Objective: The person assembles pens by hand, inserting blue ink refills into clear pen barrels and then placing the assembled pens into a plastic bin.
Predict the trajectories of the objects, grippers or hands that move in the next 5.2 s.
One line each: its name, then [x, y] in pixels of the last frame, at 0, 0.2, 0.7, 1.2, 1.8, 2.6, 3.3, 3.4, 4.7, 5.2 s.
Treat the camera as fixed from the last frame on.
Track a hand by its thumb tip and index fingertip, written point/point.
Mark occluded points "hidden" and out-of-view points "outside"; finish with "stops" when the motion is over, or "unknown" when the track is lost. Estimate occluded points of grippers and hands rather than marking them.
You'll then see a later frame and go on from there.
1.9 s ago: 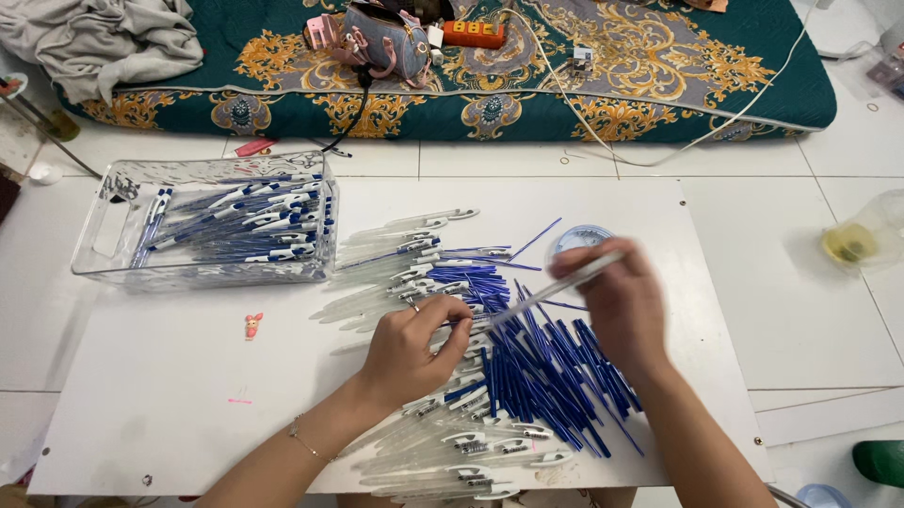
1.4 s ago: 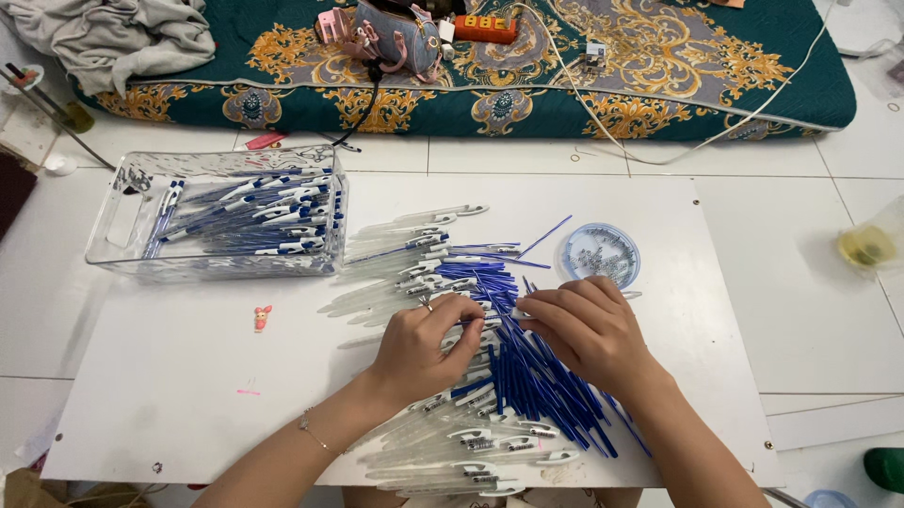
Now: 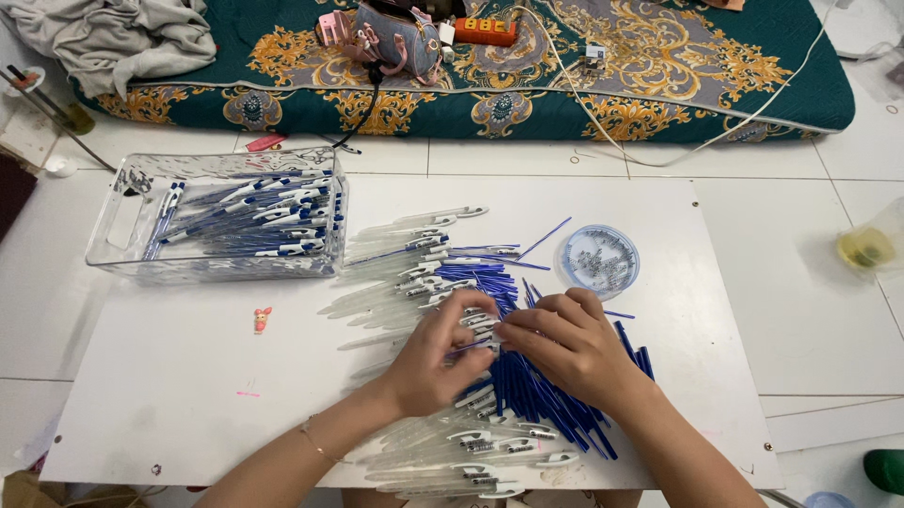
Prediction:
clear pen barrel with white clip: [537, 334] [545, 337] [529, 359] [527, 298] [488, 299] [475, 290] [482, 293] [482, 296] [486, 312] [241, 190]
thin blue ink refill: [469, 346] [457, 362] [547, 329] hidden hidden hidden hidden hidden hidden hidden
dark blue pen tube: hidden hidden hidden hidden hidden [554, 271] [553, 289] [559, 289] [534, 315] hidden
left hand: [494, 354]/[499, 310] [422, 294]/[492, 298] [503, 383]/[523, 339] [515, 309]/[529, 293] [483, 307]/[489, 292] [474, 296]/[478, 284] [469, 295]/[483, 287] [465, 294]/[481, 290] [480, 302]/[490, 301] [268, 196]/[274, 189]
right hand: [503, 336]/[496, 330] [515, 344]/[509, 335] [549, 344]/[535, 335] [517, 318]/[517, 303] [529, 301]/[533, 293] [552, 289]/[542, 267] [559, 283]/[549, 280] [559, 287]/[556, 274] [537, 313]/[537, 311] [515, 313]/[507, 307]

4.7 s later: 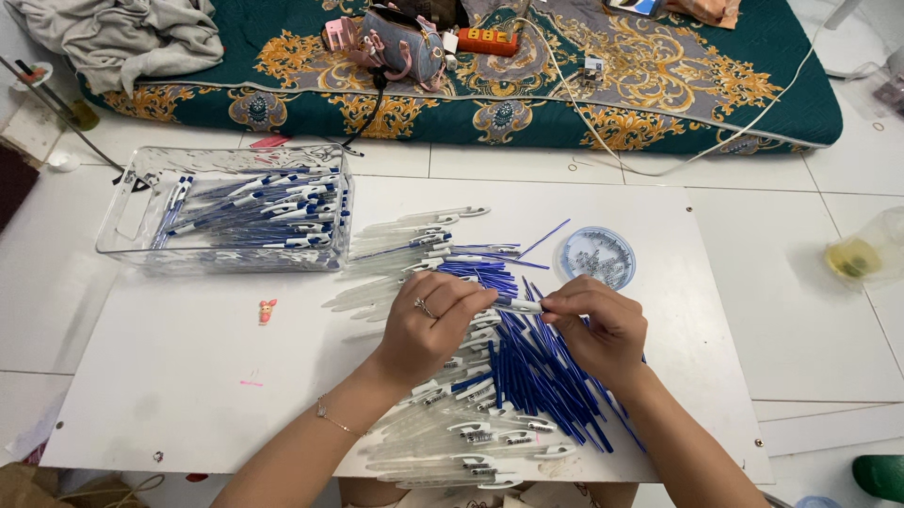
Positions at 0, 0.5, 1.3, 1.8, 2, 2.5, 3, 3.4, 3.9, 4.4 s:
clear pen barrel with white clip: [492, 302] [256, 181] hidden hidden hidden hidden hidden hidden hidden hidden
left hand: [486, 292]/[496, 291] [282, 188]/[288, 180] [460, 292]/[482, 288] [477, 316]/[485, 314] [477, 313]/[482, 314] [483, 304]/[486, 305] [479, 292]/[484, 290] [479, 293]/[485, 286] [498, 305]/[505, 295] [498, 312]/[499, 290]
right hand: [540, 305]/[540, 302] [519, 305]/[511, 299] [596, 271]/[588, 256] [590, 272]/[588, 256] [591, 271]/[589, 264] [605, 259]/[599, 253] [559, 270]/[552, 273] [542, 279]/[536, 283] [520, 297]/[513, 299] [528, 301]/[523, 298]

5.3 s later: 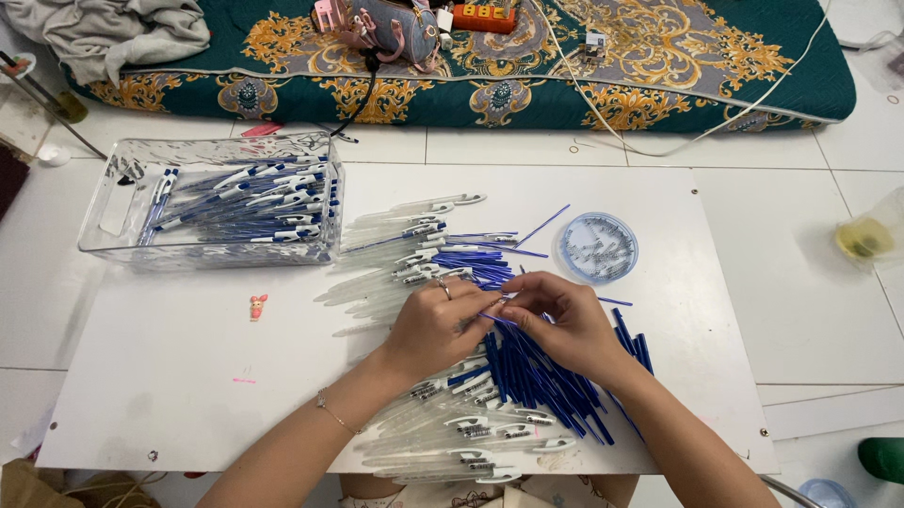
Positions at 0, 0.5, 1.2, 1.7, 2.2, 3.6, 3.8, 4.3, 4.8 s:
thin blue ink refill: [496, 317] [475, 291] [444, 251] [440, 261] [455, 272] [577, 275] [573, 281] [553, 295] hidden
clear pen barrel with white clip: hidden hidden hidden hidden hidden [471, 285] [479, 295] [484, 301] [471, 284]
left hand: [499, 307]/[504, 301] [487, 301]/[483, 279] [453, 255]/[487, 245] [450, 256]/[473, 256] [460, 264]/[483, 266] [468, 289]/[472, 284] [485, 297]/[487, 293] [494, 303]/[494, 302] [479, 286]/[480, 277]
right hand: [501, 316]/[500, 290] [526, 296]/[521, 283] [518, 303]/[518, 292] [521, 294]/[524, 289] [518, 295]/[524, 289] [532, 286]/[533, 273] [526, 293]/[528, 279] [512, 304]/[507, 292] [520, 293]/[518, 282]

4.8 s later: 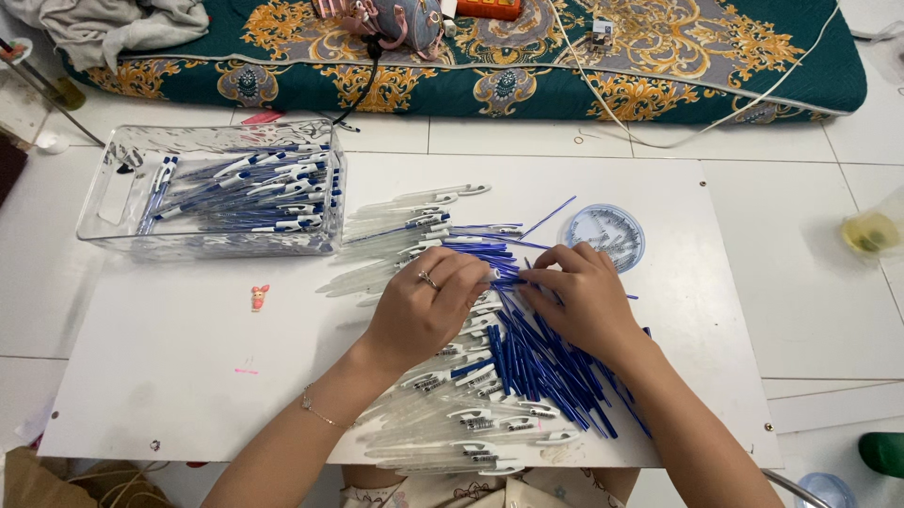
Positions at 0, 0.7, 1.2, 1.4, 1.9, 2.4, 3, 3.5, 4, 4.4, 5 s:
clear pen barrel with white clip: [477, 277] [473, 280] [473, 281] [475, 282] [490, 296] [490, 302] [267, 178] hidden hidden hidden hidden
dark blue pen tube: hidden [532, 268] [521, 281] [517, 283] [519, 295] hidden hidden hidden hidden hidden hidden
thin blue ink refill: hidden hidden hidden hidden hidden hidden hidden hidden [555, 296] [564, 287] [464, 264]
left hand: [486, 279]/[487, 270] [483, 271]/[482, 273] [479, 271]/[481, 272] [485, 273]/[484, 278] [498, 296]/[510, 271] [500, 309]/[509, 278] [311, 175]/[308, 166] [305, 188]/[289, 180] [485, 288]/[491, 279] [489, 285]/[492, 284] [493, 282]/[492, 276]
right hand: [526, 286]/[523, 275] [551, 271]/[543, 266] [545, 285]/[539, 292] [542, 286]/[533, 294] [529, 294]/[522, 287] [535, 303]/[520, 308] [519, 300]/[513, 296] [514, 306]/[520, 302] [552, 299]/[557, 299] [544, 291]/[544, 290] [520, 300]/[510, 293]

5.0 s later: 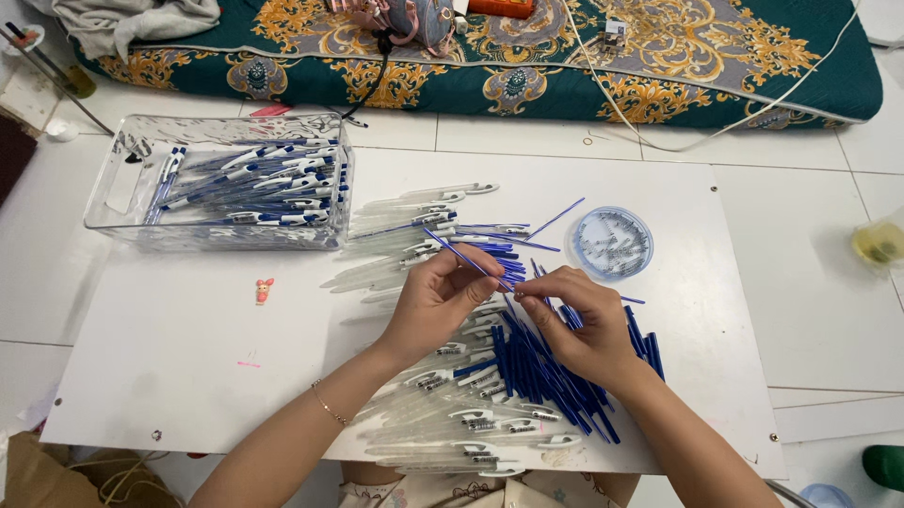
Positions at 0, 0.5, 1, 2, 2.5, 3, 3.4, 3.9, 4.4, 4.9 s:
thin blue ink refill: [469, 260] [475, 274] [534, 278] [569, 297] [577, 302] hidden hidden hidden hidden hidden
clear pen barrel with white clip: hidden hidden hidden [474, 320] [482, 324] [478, 297] [470, 287] [462, 278] [481, 274] [486, 274]
left hand: [497, 279]/[497, 272] [512, 290]/[509, 283] [466, 335]/[467, 320] [486, 329]/[474, 319] [504, 335]/[487, 325] [501, 302]/[484, 300] [492, 279]/[479, 291] [485, 275]/[480, 288] [490, 281]/[492, 285] [489, 283]/[498, 277]
right hand: [524, 297]/[514, 290] [521, 298]/[513, 290] [529, 300]/[524, 298] [522, 317]/[520, 307] [525, 318]/[523, 312] [576, 247]/[568, 235] [581, 283]/[577, 274] [581, 336]/[587, 325] [570, 333]/[577, 325] [566, 326]/[574, 320]

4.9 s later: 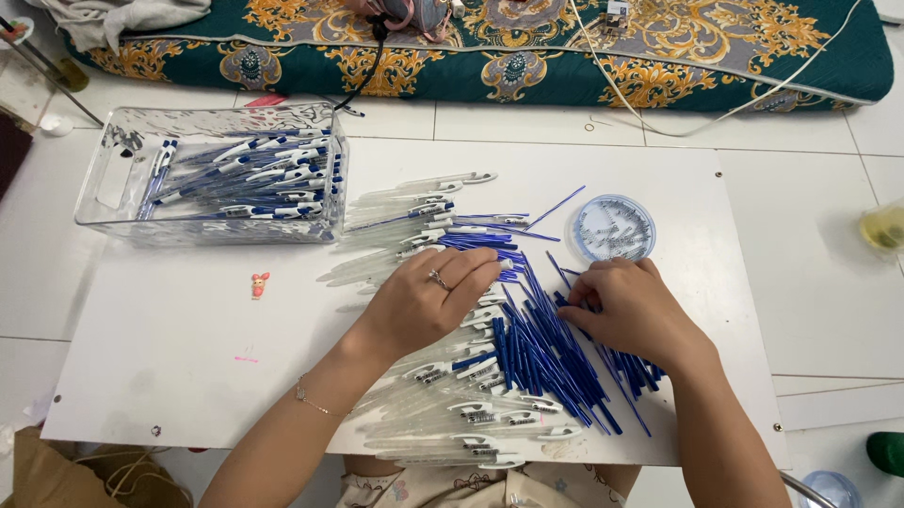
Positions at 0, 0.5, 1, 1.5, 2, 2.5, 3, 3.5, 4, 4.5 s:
clear pen barrel with white clip: [484, 265] [484, 267] [492, 281] [503, 293] [491, 282] [497, 288] [264, 158] hidden hidden hidden
dark blue pen tube: [564, 302] [570, 266] [535, 280] [534, 294] [537, 281] [531, 290] hidden hidden hidden hidden
left hand: [488, 274]/[497, 268] [492, 269]/[499, 264] [498, 280]/[512, 276] [505, 298]/[522, 292] [490, 285]/[512, 278] [497, 291]/[513, 290] [281, 175]/[294, 152] [388, 230]/[383, 216] [458, 317]/[454, 289] [473, 286]/[476, 269]
right hand: [567, 317]/[576, 310] [576, 279]/[574, 275] [549, 281]/[543, 287] [540, 292]/[535, 287] [546, 279]/[544, 277] [528, 287]/[529, 286] [512, 300]/[503, 291] [504, 286]/[494, 282] [550, 267]/[536, 272] [514, 304]/[520, 302]

